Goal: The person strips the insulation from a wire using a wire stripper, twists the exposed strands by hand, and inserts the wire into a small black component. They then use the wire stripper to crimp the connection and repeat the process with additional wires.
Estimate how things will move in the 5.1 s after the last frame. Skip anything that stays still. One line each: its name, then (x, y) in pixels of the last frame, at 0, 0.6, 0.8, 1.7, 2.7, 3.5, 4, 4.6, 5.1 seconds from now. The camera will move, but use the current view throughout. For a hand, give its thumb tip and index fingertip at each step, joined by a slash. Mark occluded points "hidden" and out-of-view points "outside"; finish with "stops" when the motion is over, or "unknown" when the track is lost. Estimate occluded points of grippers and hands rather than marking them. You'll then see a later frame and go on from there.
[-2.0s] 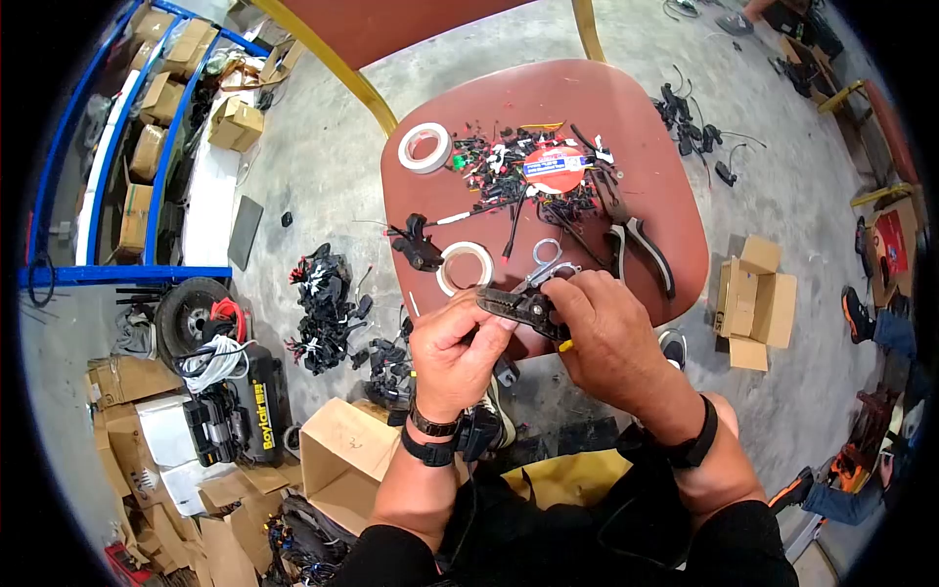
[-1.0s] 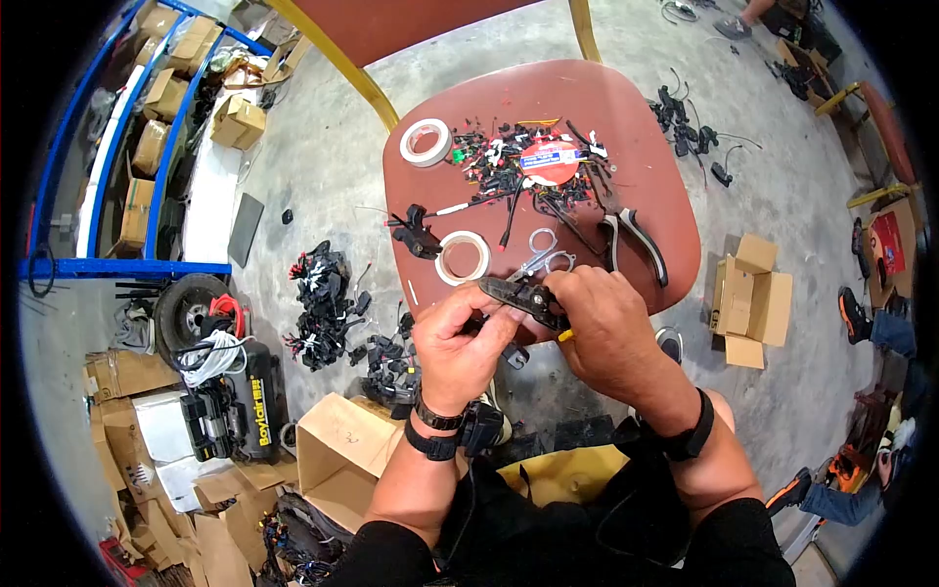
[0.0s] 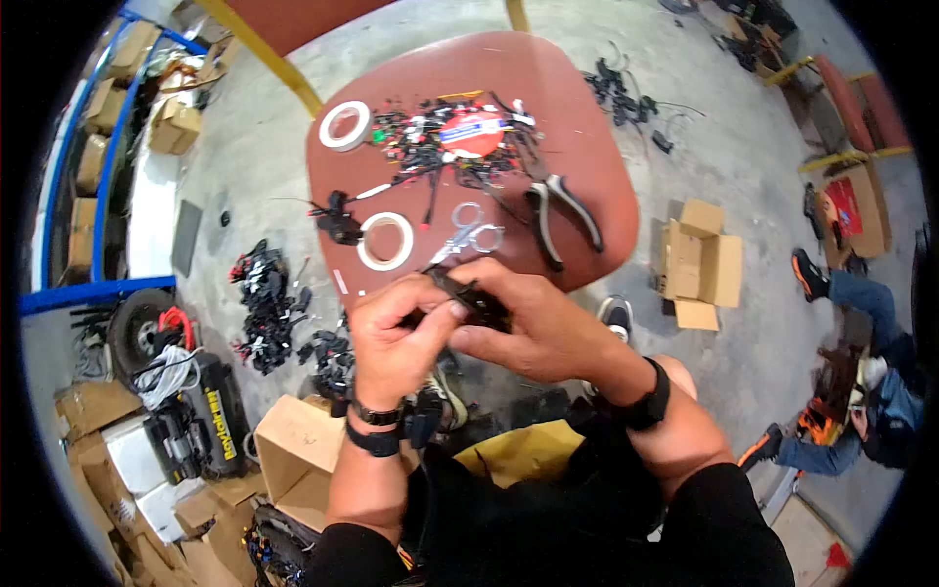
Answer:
yellow-handled wire stripper: (481, 304) (502, 314) (500, 328) (504, 386) (549, 432) (544, 274) (513, 301) (516, 263) (515, 254)
small black component with wire: (415, 318) (437, 329) (439, 338) hidden hidden (415, 369) (465, 403) (490, 388) (488, 371)
left hand: (452, 306)/(449, 308) (472, 350)/(463, 323) (472, 362)/(462, 337) (482, 389)/(484, 381) (491, 499)/(493, 496) (402, 289)/(437, 350) (501, 351)/(484, 347) (535, 331)/(510, 316) (534, 318)/(511, 302)
right hand: (457, 340)/(456, 288) (474, 341)/(463, 307) (479, 361)/(468, 331) (499, 414)/(489, 390) (519, 514)/(481, 496) (547, 178)/(520, 209) (515, 205)/(482, 219) (530, 191)/(514, 172) (513, 202)/(510, 190)

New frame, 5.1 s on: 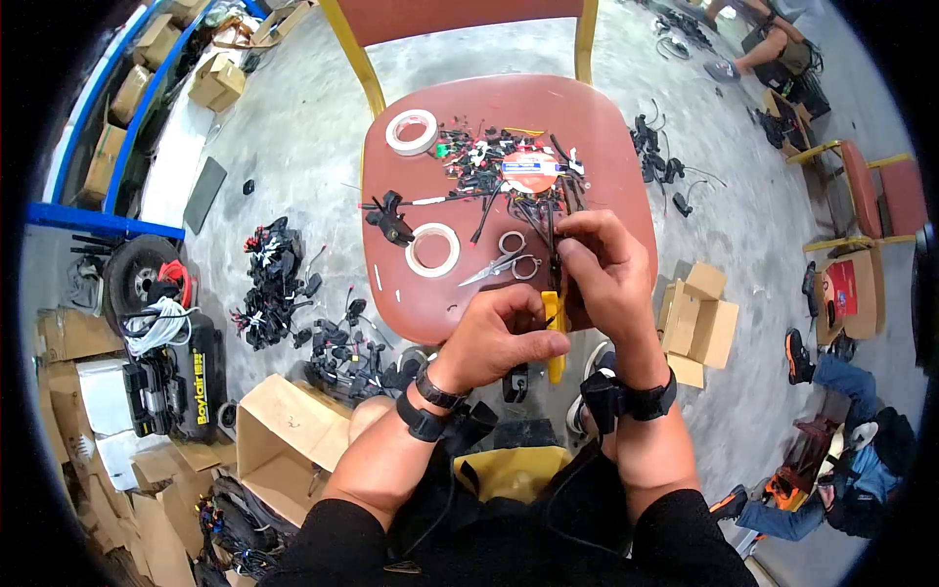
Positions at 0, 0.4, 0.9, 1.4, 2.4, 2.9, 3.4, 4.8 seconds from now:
yellow-handled wire stripper: (556, 286) (550, 271) (523, 253) (553, 231) (530, 217) stops
small black component with wire: (515, 383) (509, 370) (490, 355) (496, 354) (497, 383) (482, 403) (482, 404) (496, 394)
left hand: (564, 344)/(545, 327) (554, 329)/(557, 310) (532, 302)/(540, 288) (524, 289)/(522, 277) (512, 325)/(515, 330) (497, 341)/(509, 349) (497, 345)/(511, 355) (500, 342)/(505, 333)
right hand: (566, 242)/(565, 231) (563, 223)/(561, 221) (541, 238)/(542, 204) (565, 229)/(562, 197) (533, 280)/(530, 255) (523, 309)/(516, 275) (521, 312)/(515, 275) (518, 326)/(511, 302)

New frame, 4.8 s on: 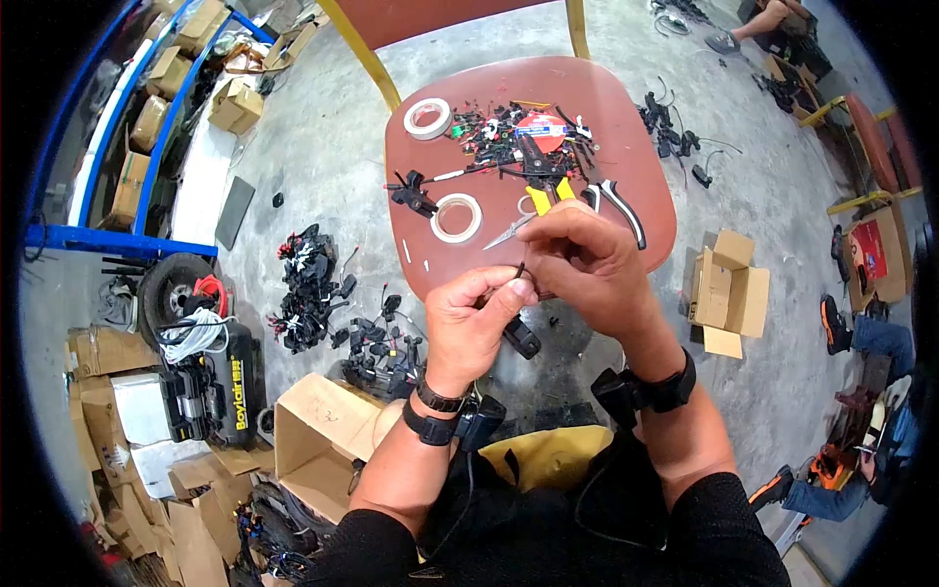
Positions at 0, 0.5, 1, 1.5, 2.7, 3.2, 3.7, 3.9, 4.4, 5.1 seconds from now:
small black component with wire: (521, 338) (526, 324) (532, 319) (528, 314) (538, 296) (537, 281) (505, 260) (505, 257) (509, 263) (512, 277)
left hand: (522, 286)/(527, 278) (518, 280)/(520, 269) (524, 286)/(521, 273) (514, 283)/(517, 270) (532, 283)/(526, 272) (532, 266)/(524, 253) (481, 224)/(486, 225) (479, 219)/(484, 218) (484, 223)/(490, 226) (492, 239)/(495, 240)
right hand: (536, 264)/(526, 238) (522, 273)/(522, 254) (524, 273)/(524, 257) (520, 259)/(523, 253) (525, 264)/(521, 253) (518, 245)/(514, 232) (562, 194)/(565, 185) (548, 212)/(557, 194) (547, 231)/(557, 194) (586, 183)/(574, 164)

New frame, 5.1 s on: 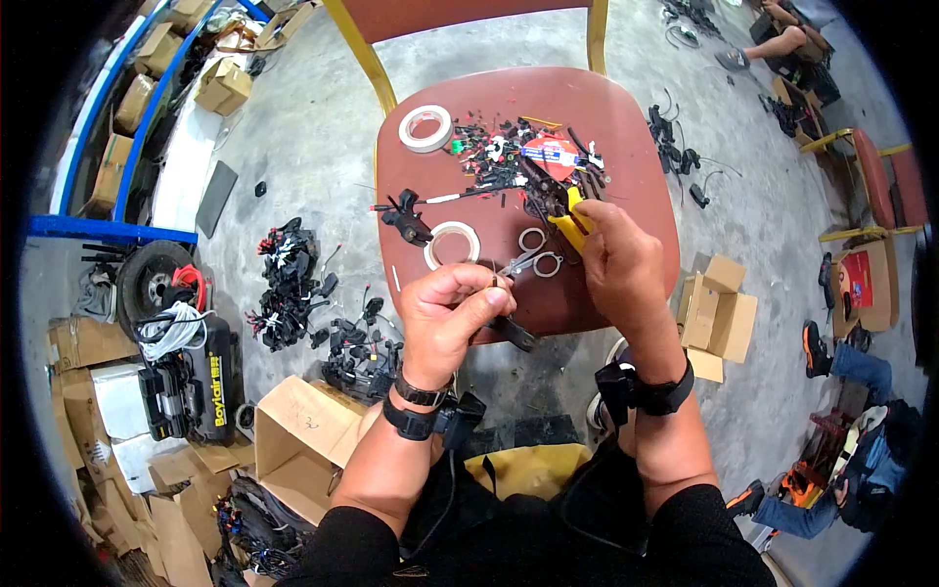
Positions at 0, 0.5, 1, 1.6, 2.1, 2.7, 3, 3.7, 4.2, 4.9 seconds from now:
yellow-handled wire stripper: (558, 205) (533, 218) (514, 279) (532, 298) (518, 308) (509, 313) (511, 316) (502, 320) (499, 310) (496, 307)
small black component with wire: (514, 333) (521, 324) (514, 364) (473, 361) (470, 347) (484, 342) (480, 352) (481, 340) (456, 269) (458, 261)
left hand: (495, 291)/(498, 290) (503, 292)/(504, 284) (510, 333)/(507, 320) (457, 325)/(459, 317) (461, 319)/(460, 309) (469, 323)/(472, 309) (474, 324)/(478, 313) (470, 324)/(475, 320) (467, 316)/(469, 310) (460, 312)/(469, 300)
right hand: (598, 229)/(588, 208) (590, 238)/(574, 222) (514, 335)/(508, 294) (533, 337)/(515, 312) (521, 350)/(503, 322) (521, 351)/(506, 310) (522, 350)/(511, 309) (531, 345)/(508, 299) (535, 327)/(507, 286) unknown

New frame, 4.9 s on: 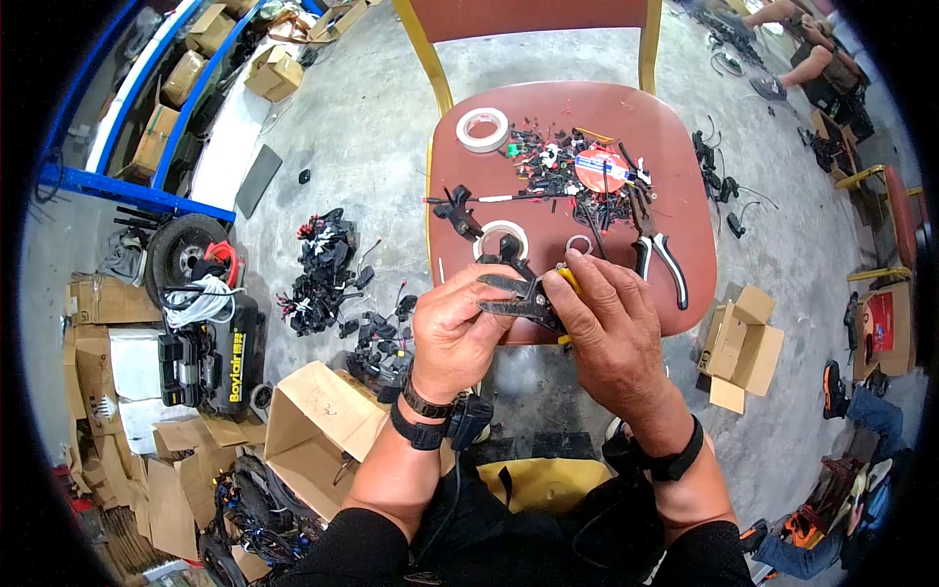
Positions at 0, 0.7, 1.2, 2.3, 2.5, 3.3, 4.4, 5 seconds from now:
yellow-handled wire stripper: (542, 304) (539, 300) (538, 301) (549, 296) (552, 290) (562, 274) (592, 259) (586, 309)
small black component with wire: (512, 254) (510, 256) (510, 257) (519, 330) (519, 330) (526, 310) (539, 311) (548, 346)
left hand: (508, 305)/(519, 293) (516, 304)/(519, 293) (517, 303)/(521, 293) (539, 303)/(523, 298) (537, 299)/(515, 300) (550, 280)/(521, 283) (541, 269)/(537, 245) (558, 292)/(572, 277)

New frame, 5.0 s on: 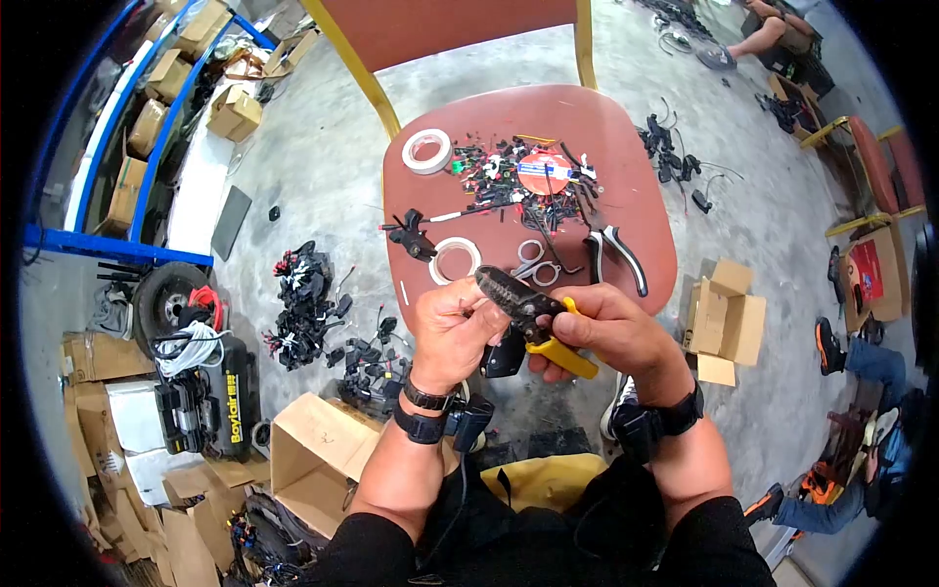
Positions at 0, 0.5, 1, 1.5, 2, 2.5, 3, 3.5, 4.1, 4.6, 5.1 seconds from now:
yellow-handled wire stripper: (533, 313) (600, 234) (623, 217) (614, 227) (604, 235) (603, 246) (518, 319) (506, 332) (502, 327) (502, 327) (488, 320)
small black component with wire: (503, 352) (530, 310) (548, 291) (549, 288) (543, 307) (549, 291) (470, 348) (471, 350) (479, 347) (481, 342) (436, 294)
left hand: (506, 301)/(518, 284) (531, 263)/(532, 253) (542, 242)/(540, 231) (535, 235)/(528, 213) (554, 255)/(544, 227) (538, 296)/(548, 274) (461, 344)/(465, 327) (461, 333)/(465, 319) (471, 325)/(469, 314) (470, 327)/(470, 317) (461, 324)/(466, 311)
right hand: (556, 320)/(535, 331) (607, 265)/(587, 252) (628, 246)/(604, 230) (617, 260)/(597, 238) (606, 268)/(597, 243) (601, 280)/(588, 254) (528, 353)/(515, 337) (518, 358)/(506, 330) (517, 356)/(508, 322) (520, 354)/(506, 312) (527, 335)/(500, 300)

